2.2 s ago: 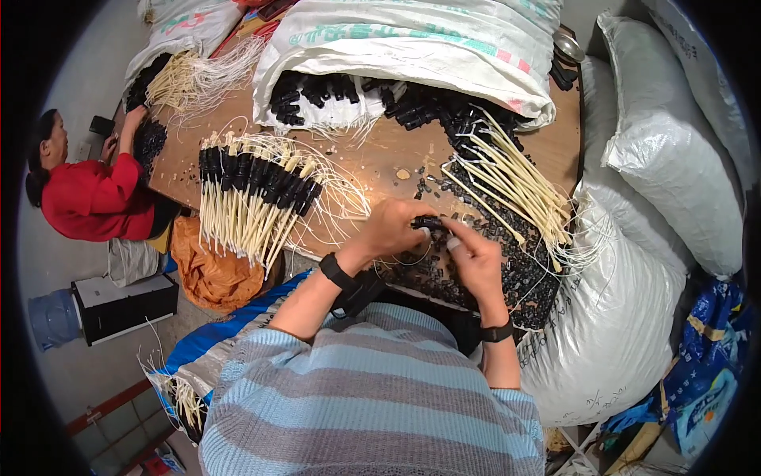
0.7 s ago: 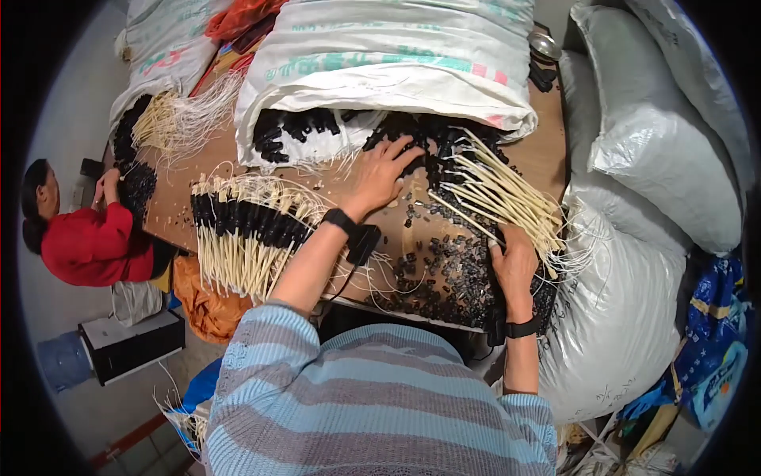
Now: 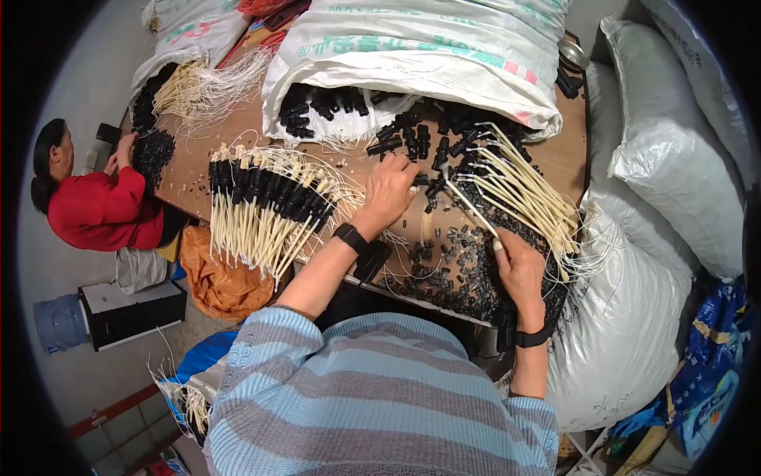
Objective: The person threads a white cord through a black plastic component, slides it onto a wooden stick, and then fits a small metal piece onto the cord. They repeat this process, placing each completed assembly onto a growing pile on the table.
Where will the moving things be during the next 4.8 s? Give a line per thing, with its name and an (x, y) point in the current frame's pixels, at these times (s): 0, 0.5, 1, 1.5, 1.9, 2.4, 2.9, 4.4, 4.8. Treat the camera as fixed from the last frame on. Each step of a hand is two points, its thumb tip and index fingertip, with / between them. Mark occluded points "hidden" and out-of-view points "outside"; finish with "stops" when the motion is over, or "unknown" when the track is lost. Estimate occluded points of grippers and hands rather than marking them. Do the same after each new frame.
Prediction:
pale stick with white cord: (472, 208) (433, 231) (380, 220) (396, 227) (392, 237) (393, 248) (414, 250) (369, 244) (304, 243)
black plastic sleeve: (415, 180) (422, 220) (398, 207) (422, 224) (430, 238) (432, 253) (447, 253) (437, 248) (324, 218)
left hand: (410, 189)/(417, 171) (423, 219)/(430, 212) (408, 227)/(414, 213) (411, 231)/(425, 214) (416, 241)/(435, 228) (422, 247)/(428, 243) (422, 215)/(428, 205) (424, 249)/(438, 237) (298, 194)/(290, 172)
right hand: (500, 244)/(498, 231) (470, 262)/(464, 240) (492, 252)/(494, 250) (450, 241)/(449, 234) (446, 245)/(445, 234) (437, 252)/(436, 242) (462, 246)/(461, 246) (440, 248)/(447, 240) (431, 250)/(434, 228)

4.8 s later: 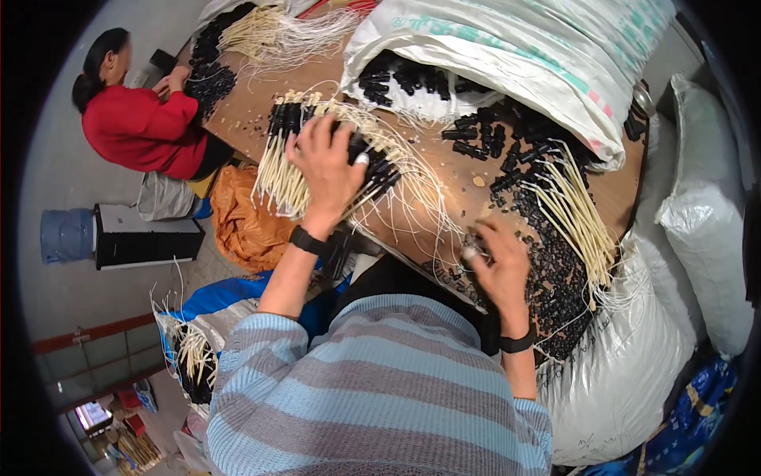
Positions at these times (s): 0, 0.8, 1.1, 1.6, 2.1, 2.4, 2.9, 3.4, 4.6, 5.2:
pale stick with white cord: hidden (511, 208) (475, 225) (436, 202) (463, 226) (462, 223) (450, 221) (452, 225) (457, 225) (466, 235)
black plastic sleeve: hidden (468, 183) (464, 216) (449, 198) (483, 221) (472, 220) (479, 231) (477, 236) (495, 233) (499, 246)
left hand: (362, 157)/(361, 132) (464, 192)/(480, 176) (458, 209)/(477, 213) (458, 210)/(458, 207) (485, 237)/(489, 237) (469, 234)/(477, 227) (459, 228)/(481, 221) (472, 235)/(488, 230) (501, 233)/(510, 218) (487, 250)/(507, 240)
right hand: (480, 245)/(488, 224) (531, 252)/(532, 239) (503, 259)/(506, 241) (522, 256)/(520, 256) (492, 246)/(512, 209) (488, 252)/(489, 240) (496, 245)/(495, 238) (488, 248)/(489, 234) (506, 237)/(499, 232) (525, 250)/(521, 238)

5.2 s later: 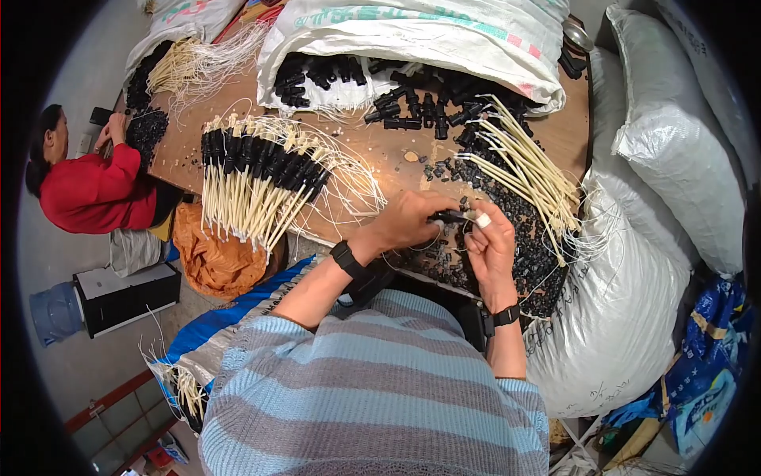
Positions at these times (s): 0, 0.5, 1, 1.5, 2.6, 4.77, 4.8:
pale stick with white cord: (410, 214) (371, 213) hidden hidden hidden hidden hidden
pale stick with white cord: hidden hidden hidden (465, 187) (423, 210) (384, 215) (385, 214)
black plastic sleeve: hidden hidden hidden (395, 145) (393, 199) (418, 217) (418, 215)
left hand: (437, 224)/(455, 209) (412, 219)/(424, 208) (337, 157)/(339, 128) (393, 155)/(399, 141) (391, 204)/(417, 193) (413, 221)/(434, 199) (412, 211)/(431, 190)
right hand: (475, 215)/(468, 204) (430, 219)/(437, 208) (450, 208)/(454, 197) (501, 208)/(504, 202) (466, 229)/(461, 217) (437, 222)/(435, 213) (439, 221)/(437, 213)

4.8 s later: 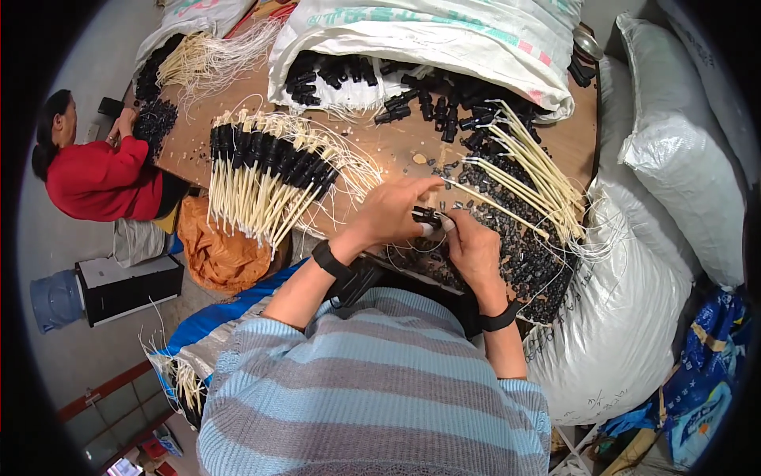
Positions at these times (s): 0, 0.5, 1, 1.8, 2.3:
pale stick with white cord: (392, 214) (404, 220) (418, 201) (404, 201) (389, 209)
black plastic sleeve: (426, 217) (438, 222) (454, 210) (448, 209) (441, 211)
left hand: (419, 213)/(439, 192) (429, 195)/(441, 182) (454, 203)/(463, 194) (440, 202)/(454, 182) (434, 218)/(447, 203)
right hand: (445, 223)/(444, 215) (452, 224)/(451, 214) (464, 205)/(460, 201) (466, 212)/(462, 203) (460, 229)/(455, 210)

